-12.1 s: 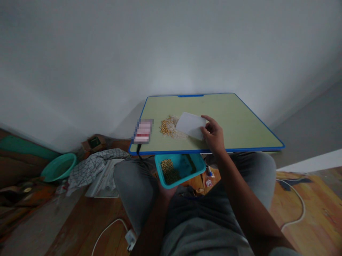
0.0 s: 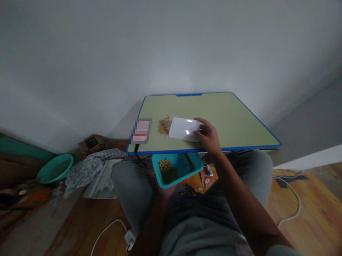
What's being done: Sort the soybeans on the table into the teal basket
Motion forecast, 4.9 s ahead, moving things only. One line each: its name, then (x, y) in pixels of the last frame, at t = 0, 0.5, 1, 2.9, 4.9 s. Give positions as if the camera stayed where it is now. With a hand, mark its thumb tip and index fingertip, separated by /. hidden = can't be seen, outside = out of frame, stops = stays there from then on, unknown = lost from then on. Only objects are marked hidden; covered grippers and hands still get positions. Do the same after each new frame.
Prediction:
white plastic scraper: (184, 129) (178, 134) (186, 124) (182, 128) (182, 129)
right hand: (193, 134)/(192, 120) (187, 138)/(186, 123) (195, 131)/(197, 118) (191, 133)/(191, 119) (191, 134)/(191, 120)

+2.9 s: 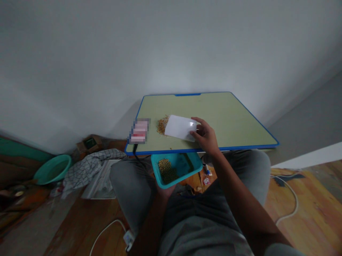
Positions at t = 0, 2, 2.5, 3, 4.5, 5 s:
white plastic scraper: (181, 128) (181, 129) (176, 136) (178, 134) (188, 123) (186, 123)
right hand: (189, 133)/(190, 119) (190, 134)/(190, 120) (186, 139)/(183, 125) (187, 137)/(185, 124) (195, 129)/(198, 117) (194, 129)/(197, 116)

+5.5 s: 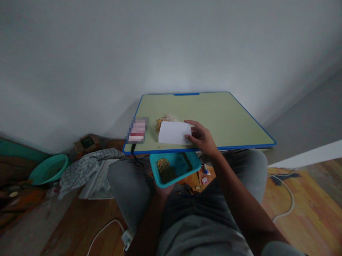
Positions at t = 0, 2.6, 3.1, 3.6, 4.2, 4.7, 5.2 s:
white plastic scraper: (175, 133) (177, 123) (177, 123) (178, 123) (176, 137) (177, 131) (179, 129)
right hand: (185, 136)/(183, 123) (184, 128)/(185, 114) (184, 128)/(185, 115) (186, 129)/(188, 115) (185, 140)/(183, 127) (187, 136)/(189, 124) (187, 133)/(188, 121)

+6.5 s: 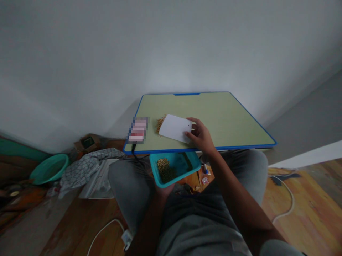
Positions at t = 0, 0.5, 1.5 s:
white plastic scraper: (176, 129) (179, 127) (176, 118)
right hand: (185, 133)/(186, 120) (187, 133)/(188, 120) (184, 124)/(186, 111)

